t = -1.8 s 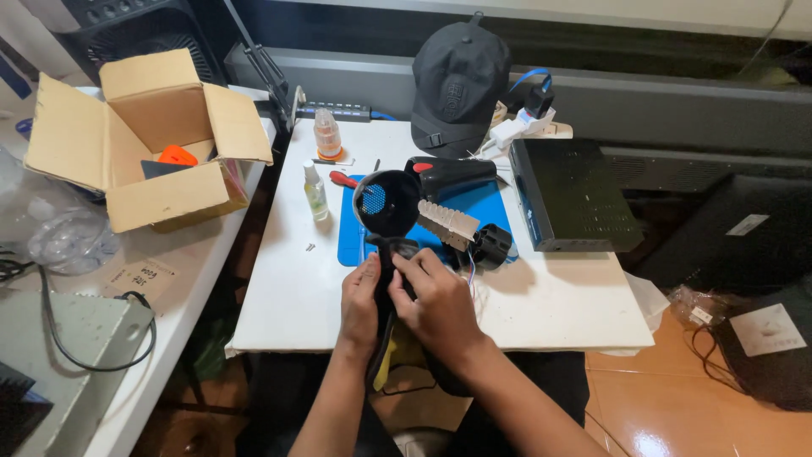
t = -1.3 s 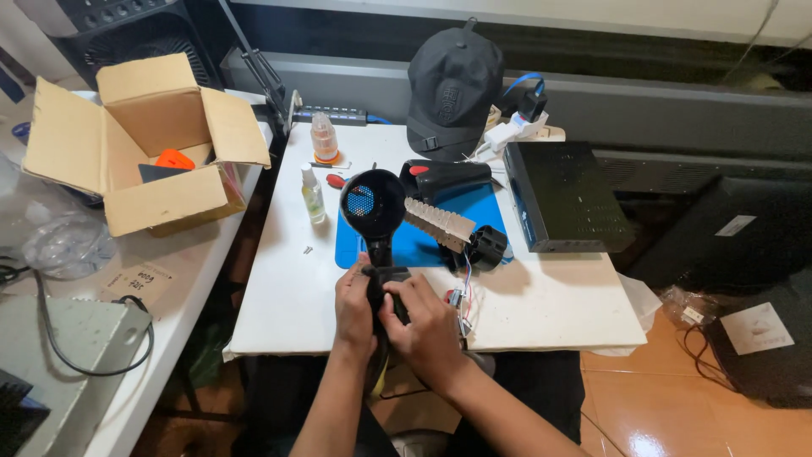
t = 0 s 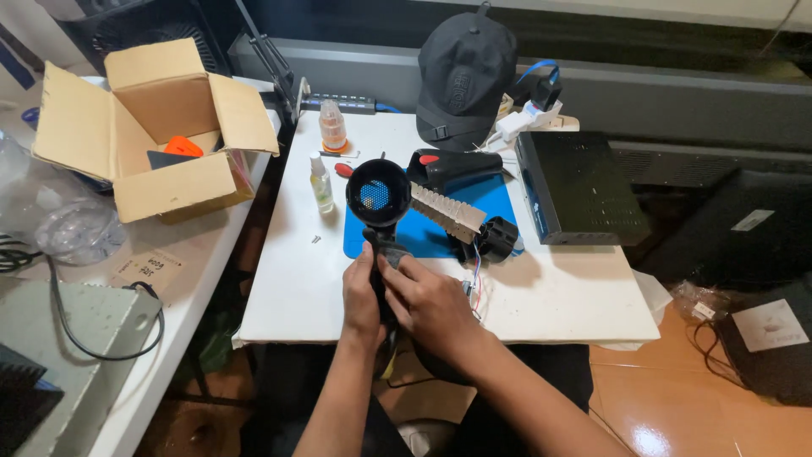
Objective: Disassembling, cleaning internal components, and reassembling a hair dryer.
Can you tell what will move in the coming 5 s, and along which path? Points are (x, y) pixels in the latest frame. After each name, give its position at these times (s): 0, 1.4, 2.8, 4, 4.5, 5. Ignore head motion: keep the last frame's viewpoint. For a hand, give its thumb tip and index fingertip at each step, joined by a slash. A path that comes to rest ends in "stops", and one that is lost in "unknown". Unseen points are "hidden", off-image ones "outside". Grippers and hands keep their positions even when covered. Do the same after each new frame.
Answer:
gray and yellow microfiber cloth: (400, 311) (418, 347) (413, 349) (415, 338) (406, 353) (407, 343)
right hand: (385, 283)/(378, 271) (395, 305)/(391, 294) (392, 288)/(392, 288) (408, 282)/(403, 278) (382, 309)/(372, 298) (409, 279)/(408, 266)

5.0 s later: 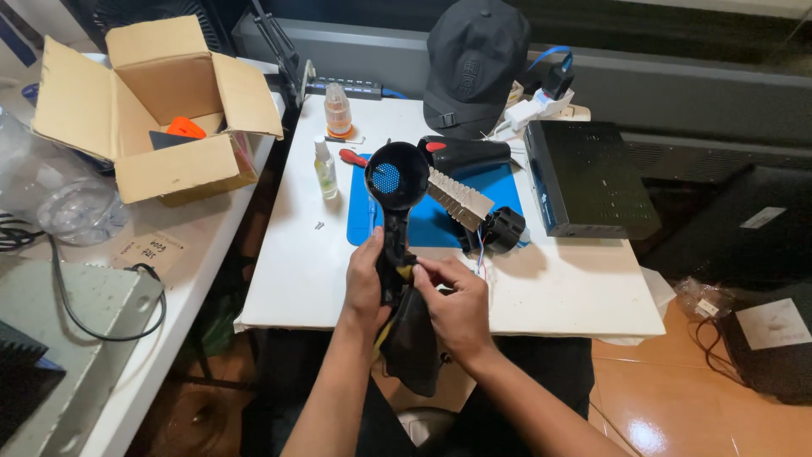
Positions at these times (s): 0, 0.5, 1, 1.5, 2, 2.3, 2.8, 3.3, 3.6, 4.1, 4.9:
black hair dryer housing with handle: (396, 212) (402, 214) (404, 213) (419, 220) (415, 189) (420, 200) (426, 190) (411, 214) (415, 191) (421, 189) (402, 219)
gray and yellow microfiber cloth: (411, 333) (415, 339) (418, 319) (423, 317) (439, 303) (446, 307) (440, 277) (451, 261) (447, 292) (454, 290) (454, 261)
left hand: (376, 224)/(401, 241) (386, 231)/(407, 243) (387, 224)/(416, 235) (402, 229)/(419, 258) (397, 232)/(405, 268) (416, 245)/(428, 231) (420, 242)/(436, 230) (384, 234)/(401, 256) (410, 244)/(426, 253) (415, 246)/(422, 227) (380, 238)/(404, 265)
right hand: (415, 268)/(414, 256) (400, 275)/(396, 267) (431, 238)/(431, 222) (445, 240)/(442, 230) (420, 225)/(406, 197) (422, 230)/(404, 201) (466, 205)/(473, 175) (485, 196)/(485, 184) (426, 195)/(422, 190) (428, 209)/(419, 201) (490, 187)/(499, 171)

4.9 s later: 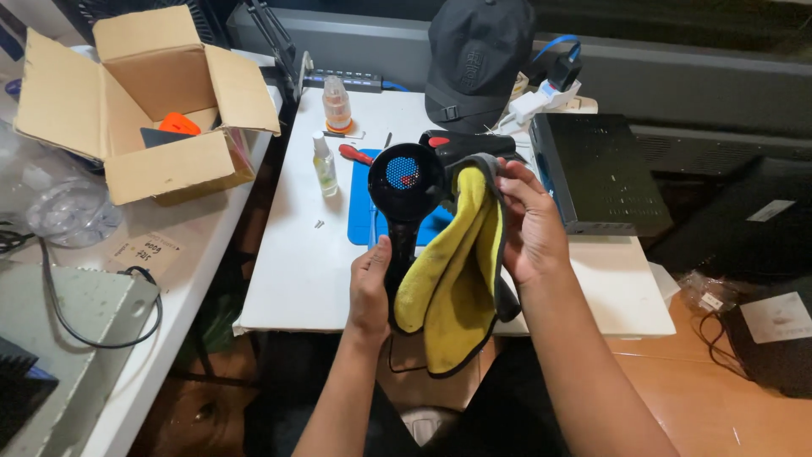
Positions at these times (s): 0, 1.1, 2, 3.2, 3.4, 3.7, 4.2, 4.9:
black hair dryer housing with handle: (405, 217) (411, 193) (435, 208) (401, 217) (402, 217) (430, 205) (426, 206) (385, 218)
gray and yellow microfiber cloth: (459, 260) (448, 298) (453, 308) (462, 261) (459, 251) (452, 307) (460, 294) (600, 149)
left hand: (382, 237)/(407, 265) (413, 251)/(428, 244) (433, 255)/(423, 228) (382, 239)/(419, 276) (384, 236)/(418, 274) (435, 258)/(444, 243) (429, 252)/(423, 231) (371, 243)/(405, 261)
right hand: (497, 184)/(507, 167) (427, 215)/(425, 227) (453, 238)/(442, 235) (501, 193)/(495, 171) (494, 200)/(477, 170) (440, 228)/(446, 230) (458, 217)/(434, 220) (652, 113)/(644, 95)

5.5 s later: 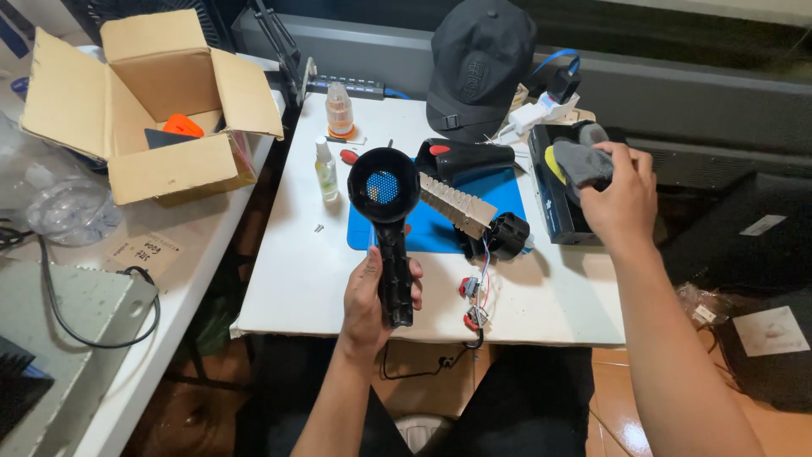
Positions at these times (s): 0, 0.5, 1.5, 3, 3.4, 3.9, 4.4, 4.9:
black hair dryer housing with handle: (387, 222) (390, 220) (389, 221) (417, 226) (451, 234) (464, 247) (466, 234) (474, 256)
gray and yellow microfiber cloth: (577, 165) (584, 175) (405, 285) (609, 164) stops
black perforated rear grille cover: hidden hidden hidden hidden (460, 225) (468, 251) (449, 221) (435, 239)
left hand: (371, 243)/(412, 257) (371, 240)/(413, 259) (371, 246)/(393, 264) (393, 249)/(428, 259) (448, 280)/(427, 238) (453, 281)/(435, 249) (450, 280)/(435, 243) (445, 252)/(426, 210)
right hand: (585, 187)/(597, 153) (588, 184)/(625, 165) (375, 307)/(409, 285) (460, 271)/(468, 229) (493, 245)/(463, 221) (481, 279)/(501, 209) (483, 255)/(493, 233) (475, 256)/(468, 239)

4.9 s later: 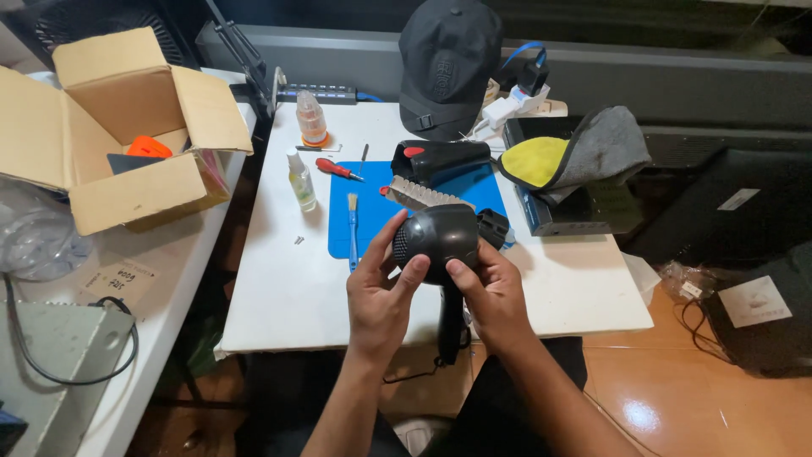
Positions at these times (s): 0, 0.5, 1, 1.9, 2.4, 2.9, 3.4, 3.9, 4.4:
black hair dryer housing with handle: (449, 258) (457, 264) (462, 277) (466, 284) (467, 299) (455, 288) (404, 268) (387, 265) (394, 256)
black perforated rear grille cover: (409, 244) (417, 249) (416, 261) (409, 270) (403, 279) (410, 268) (368, 245) (383, 235) (393, 218)
left hand: (420, 257)/(399, 216) (428, 267)/(405, 228) (464, 295)/(407, 224) (438, 301)/(404, 232) (410, 295)/(414, 243) (461, 315)/(406, 231) (369, 263)/(345, 220) (396, 268)/(343, 219) (409, 269)/(383, 233)
right hand: (449, 258)/(442, 241) (464, 260)/(452, 241) (477, 253)/(455, 234) (475, 254)/(451, 246) (464, 258)/(442, 254) (479, 257)/(460, 246) (405, 296)/(420, 247) (380, 282)/(391, 245) (401, 295)/(401, 241)

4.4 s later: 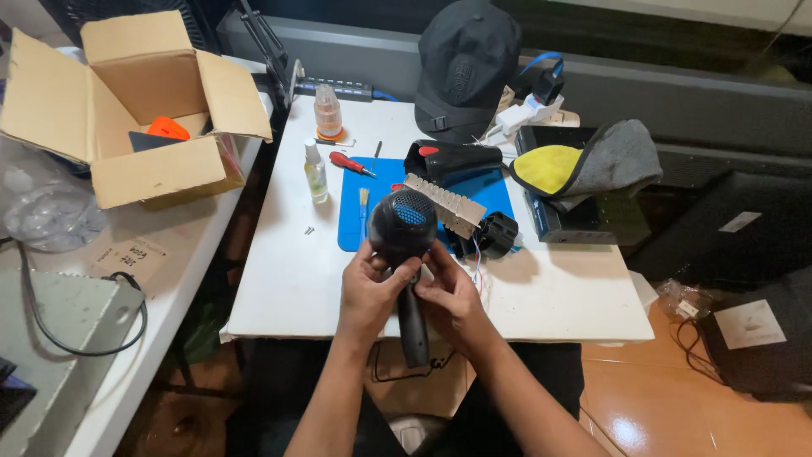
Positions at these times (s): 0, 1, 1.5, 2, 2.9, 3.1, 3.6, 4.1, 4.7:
black hair dryer housing with handle: (406, 251) (413, 239) (417, 242) (424, 249) (398, 256) (400, 253) (411, 255) (415, 258) (406, 234)
black perforated rear grille cover: (407, 213) (390, 205) (385, 210) (395, 222) (363, 238) (366, 234) (374, 236) (380, 240) (382, 217)
left hand: (420, 265)/(396, 228) (396, 253)/(370, 216) (399, 256)/(376, 216) (407, 259)/(374, 211) (382, 245)/(384, 231) (396, 243)/(392, 214) (396, 254)/(377, 216) (375, 252)/(376, 224) (417, 294)/(369, 234)
right hand: (412, 289)/(414, 237) (404, 286)/(424, 240) (406, 279)/(428, 240) (397, 283)/(422, 253) (380, 296)/(398, 259) (381, 291)/(399, 265) (399, 281)/(405, 279) (412, 288)/(406, 268) (405, 282)/(408, 230)

